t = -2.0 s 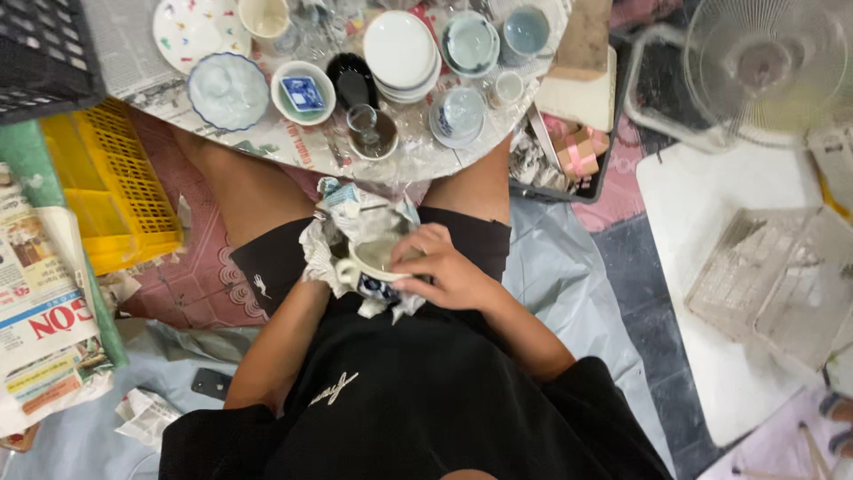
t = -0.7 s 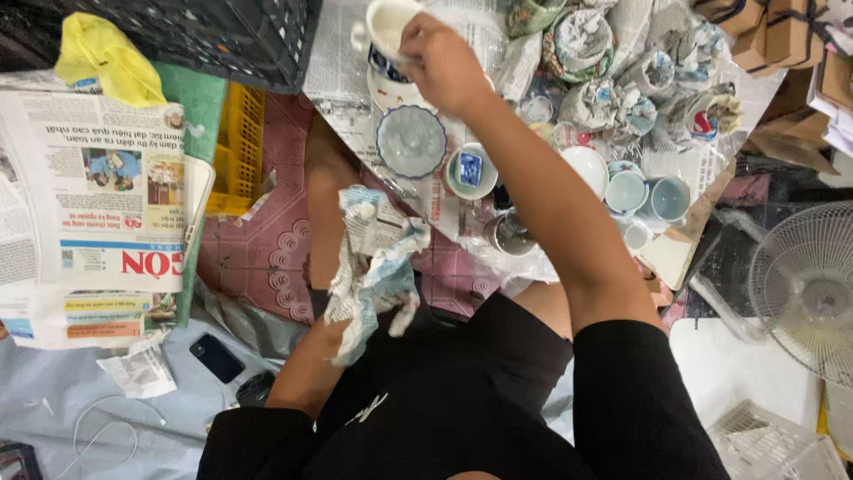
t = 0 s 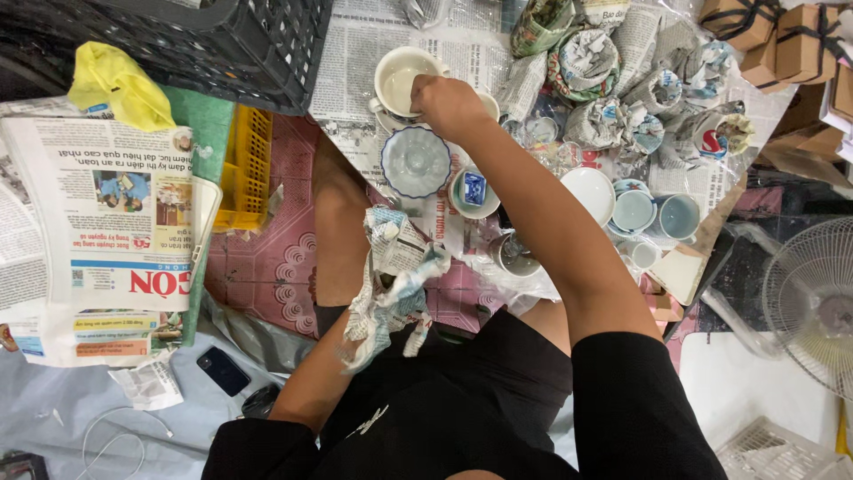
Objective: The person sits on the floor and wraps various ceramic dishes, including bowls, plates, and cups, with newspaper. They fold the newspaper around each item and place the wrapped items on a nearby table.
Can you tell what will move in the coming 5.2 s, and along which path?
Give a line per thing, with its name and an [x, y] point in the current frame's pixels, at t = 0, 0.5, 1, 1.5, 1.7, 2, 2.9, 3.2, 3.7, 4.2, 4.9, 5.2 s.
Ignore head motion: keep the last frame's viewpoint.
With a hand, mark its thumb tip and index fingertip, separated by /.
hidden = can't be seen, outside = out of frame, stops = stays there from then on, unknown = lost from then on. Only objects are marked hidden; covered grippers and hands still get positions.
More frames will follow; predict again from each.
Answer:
cream and blue ceramic cup with handles: [407, 83] [414, 80] [418, 120] [418, 120] hidden hidden hidden hidden hidden hidden hidden hidden
crumpled newspaper sheet with blue patches: [392, 277] [390, 270] [435, 315] [444, 334] [447, 330] [453, 321] [452, 339] [427, 326] [445, 319] [409, 291] [452, 306] [481, 315]
left hand: [398, 250]/[418, 241] [399, 251]/[419, 242] [407, 265]/[422, 245] [407, 284]/[441, 278] [384, 284]/[442, 275] [443, 337]/[463, 286] [425, 298]/[435, 279] [412, 282]/[427, 269] [402, 264]/[403, 251] [439, 286]/[437, 271] [471, 311]/[468, 296] [438, 272]/[431, 253]
right hand: [427, 117]/[418, 116] [438, 109]/[416, 93] [460, 343]/[471, 285] [518, 329]/[518, 319] [519, 327]/[519, 317] [516, 323]/[515, 312] [523, 361]/[549, 308] [496, 340]/[500, 323] [545, 362]/[555, 309] [484, 390]/[488, 319] [484, 352]/[506, 308] [549, 320]/[548, 303]

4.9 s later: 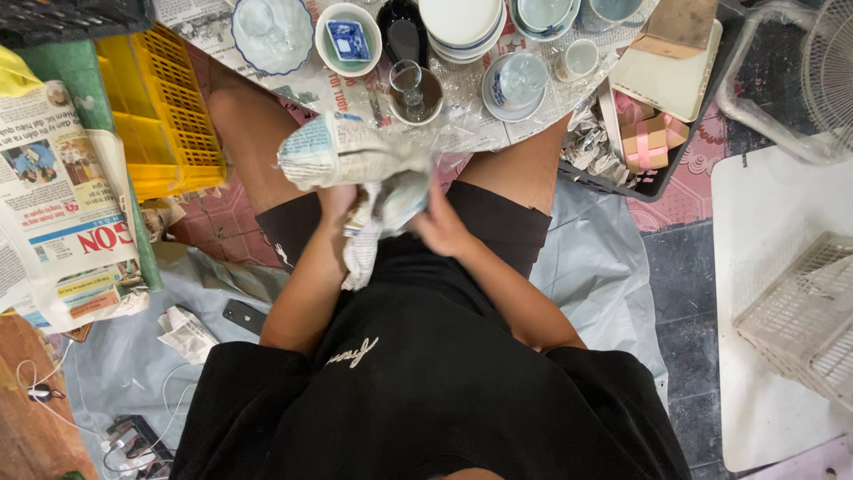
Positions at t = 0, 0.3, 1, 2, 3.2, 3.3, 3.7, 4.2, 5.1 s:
crumpled newspaper sheet with blue patches: [365, 176] [393, 176] [417, 168] [420, 241] [378, 153] [363, 149] [370, 150] [402, 192] [414, 196]
left hand: [391, 179]/[390, 165] [321, 136]/[314, 119] [355, 182]/[353, 165] [336, 186]/[335, 163] [331, 111]/[317, 105] [334, 109]/[323, 101] [358, 127]/[341, 110] [363, 152]/[363, 134] [388, 176]/[388, 159]
right hand: [409, 215]/[420, 162] [475, 164]/[472, 147] [503, 166]/[511, 138] [550, 198]/[494, 196] [468, 227]/[514, 110] [442, 257]/[486, 137] [380, 244]/[424, 175] [444, 186]/[445, 161] [441, 175]/[438, 172]

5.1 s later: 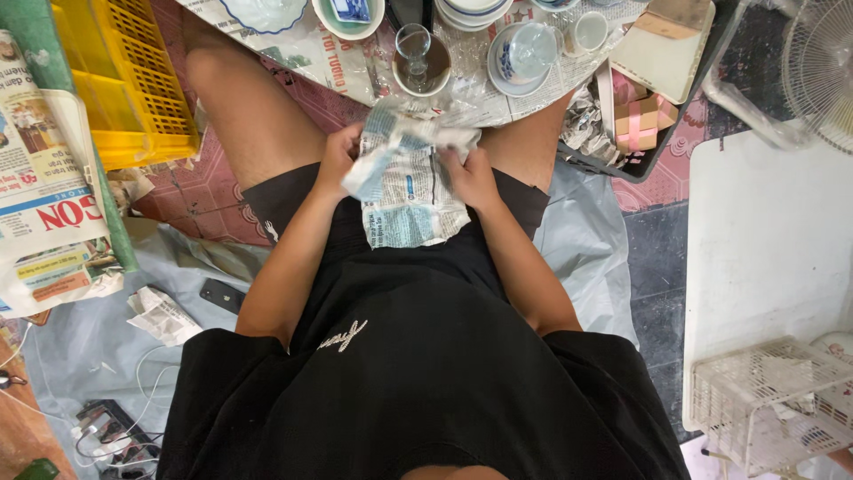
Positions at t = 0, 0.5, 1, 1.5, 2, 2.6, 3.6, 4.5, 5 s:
crumpled newspaper sheet with blue patches: [411, 176] [406, 177] [397, 194] [406, 189] [407, 195] [403, 170] [408, 189] [397, 179] [406, 176]
left hand: [384, 154]/[384, 137] [378, 150]/[378, 128] [366, 153]/[367, 158] [363, 152]/[384, 135] [388, 181]/[388, 152] [370, 173]/[370, 156] [352, 183]/[360, 177] [394, 219]/[388, 164] [406, 184]/[399, 166]
right hand: [439, 154]/[436, 151] [433, 167]/[433, 148] [442, 168]/[437, 160] [474, 169]/[450, 157] [470, 168]/[479, 152] [427, 178]/[460, 119] [455, 182]/[451, 165] [435, 190]/[422, 184] [416, 218]/[443, 132]

